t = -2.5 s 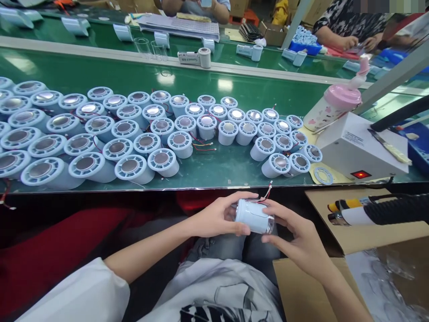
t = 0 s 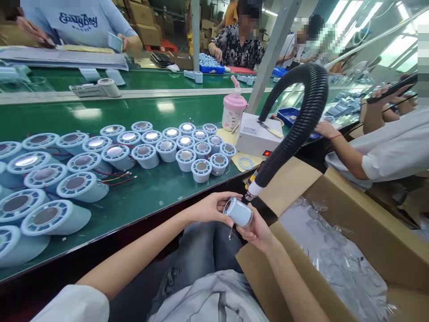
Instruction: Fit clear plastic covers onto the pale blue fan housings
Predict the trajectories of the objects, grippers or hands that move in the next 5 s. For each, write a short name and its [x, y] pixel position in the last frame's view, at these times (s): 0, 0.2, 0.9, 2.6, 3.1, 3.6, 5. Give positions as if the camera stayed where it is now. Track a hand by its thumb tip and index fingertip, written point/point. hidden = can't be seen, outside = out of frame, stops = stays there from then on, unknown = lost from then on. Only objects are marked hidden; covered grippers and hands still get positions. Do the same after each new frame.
pale blue fan housing: [238, 212] [221, 230] [197, 254] hidden [116, 121] stops
pale blue fan housing: [88, 165] [88, 165] [88, 165] hidden [49, 210] [105, 235] [178, 246]
clear plastic cover: [241, 214] [226, 232] [202, 253] hidden [117, 124] stops
clear plastic cover: hidden hidden hidden hidden hidden [208, 241] [197, 239]
left hand: [235, 229]/[244, 198] [217, 258]/[228, 214] [190, 290]/[204, 225] unknown
right hand: [246, 201]/[234, 218] [233, 213]/[221, 235] [216, 265]/[210, 231] [340, 240]/[343, 237] unknown

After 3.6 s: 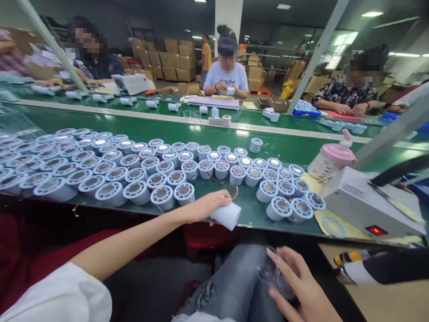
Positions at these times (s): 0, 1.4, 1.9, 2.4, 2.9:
pale blue fan housing: [227, 215] [265, 260] [267, 269] [269, 273] [270, 276]
clear plastic cover: [277, 276] [272, 265] [274, 274] [275, 278] [277, 280]
left hand: [232, 200]/[232, 207] [264, 273]/[270, 239] [259, 304]/[278, 248] [260, 307]/[280, 254] [259, 312]/[281, 257]
right hand: [275, 290]/[267, 258] [278, 287]/[273, 258] [281, 296]/[281, 261] [287, 275]/[280, 265] [291, 261]/[274, 281]

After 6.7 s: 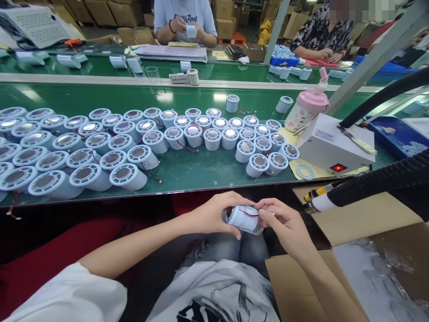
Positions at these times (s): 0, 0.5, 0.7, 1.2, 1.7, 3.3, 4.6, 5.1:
pale blue fan housing: [244, 219] [247, 217] [248, 221] [249, 225] [250, 227] [253, 227] [243, 89] [222, 97]
clear plastic cover: [252, 223] [254, 219] [255, 223] [255, 227] [256, 228] [257, 228] [243, 91] [222, 101]
left hand: [244, 243]/[256, 207] [245, 239]/[255, 199] [245, 246]/[259, 202] [243, 253]/[260, 206] [243, 254]/[261, 208] [243, 244]/[257, 202] [247, 89]/[239, 92] [177, 152]/[175, 140]
right hand: [260, 209]/[262, 228] [259, 236]/[257, 216] [260, 236]/[260, 216] [263, 229]/[261, 214] [267, 213]/[260, 220] [264, 241]/[258, 214] [346, 283]/[347, 285] [257, 211]/[252, 205]

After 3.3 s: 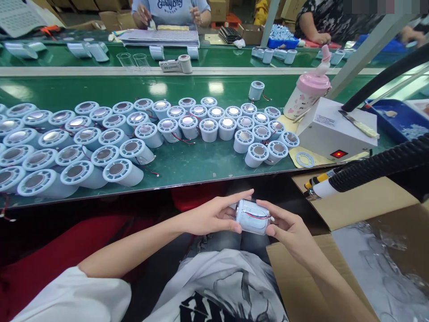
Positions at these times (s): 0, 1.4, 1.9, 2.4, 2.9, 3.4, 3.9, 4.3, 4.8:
pale blue fan housing: [253, 217] [240, 69] [216, 80] stops
pale blue fan housing: [170, 130] hidden [161, 132] [182, 163] [231, 197] [242, 201] [245, 206] [246, 209] [247, 211]
clear plastic cover: [257, 218] [239, 73] [216, 85] stops
clear plastic cover: hidden hidden hidden hidden [247, 207] [251, 204] [252, 207] [253, 211] [253, 213]
left hand: [244, 235]/[257, 192] [243, 73]/[235, 78] [172, 144]/[169, 132] [193, 164]/[189, 161] [240, 206]/[241, 191] [244, 221]/[252, 188] [243, 230]/[256, 190] [241, 236]/[257, 192] [240, 238]/[258, 195]
right hand: [264, 230]/[257, 204] [343, 264]/[343, 266] [256, 202]/[252, 195] unknown

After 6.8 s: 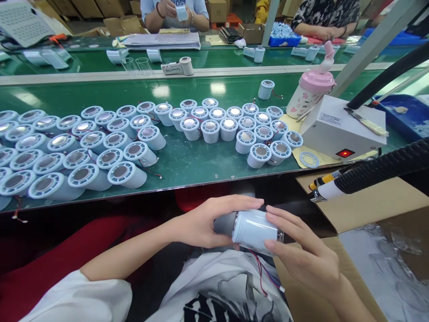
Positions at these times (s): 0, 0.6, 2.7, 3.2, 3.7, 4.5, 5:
pale blue fan housing: [255, 231] [254, 229] [293, 91] stops
pale blue fan housing: [190, 128] [190, 128] [184, 129] [169, 160] [159, 171] [249, 197] [255, 206]
pale blue fan housing: [210, 131] [210, 131] [210, 131] [210, 131] [179, 164] [209, 161] [209, 161]
clear plastic cover: [261, 233] [258, 230] [291, 93] stops
clear plastic cover: hidden hidden hidden hidden [248, 233] [262, 206] [262, 208]
left hand: [241, 253]/[266, 209] [237, 256]/[261, 209] [189, 140]/[186, 127] [176, 164]/[171, 143] [158, 153]/[170, 159] [254, 218]/[261, 188] [256, 224]/[265, 193]
right hand: [274, 247]/[268, 244] [268, 243]/[260, 211] unknown

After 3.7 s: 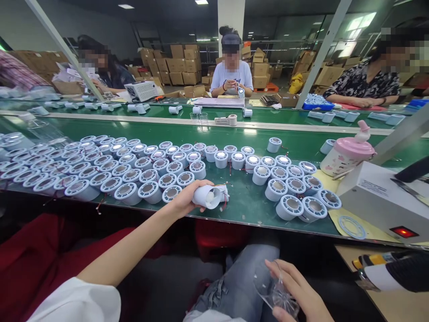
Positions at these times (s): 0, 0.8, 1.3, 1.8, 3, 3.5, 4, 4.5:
pale blue fan housing: [206, 197] [283, 246] [289, 259] [288, 268] [323, 289] [322, 302] [318, 303] [317, 306]
pale blue fan housing: [221, 194] [244, 197] stops
clear plastic cover: [276, 292] [296, 262] [296, 265] [296, 274] [327, 296] [330, 310] [325, 311] [324, 314]
left hand: [209, 183]/[215, 189] [287, 275]/[296, 241] [289, 281]/[300, 247] [281, 304]/[302, 250] [314, 313]/[339, 277] outside/[345, 288] outside/[338, 287] outside/[337, 290]
right hand: [275, 306]/[263, 266] [299, 262]/[298, 274] [303, 288]/[300, 269] [303, 301]/[304, 269] outside/[335, 297] outside/[339, 301] [344, 315]/[331, 297] [344, 293]/[326, 311]

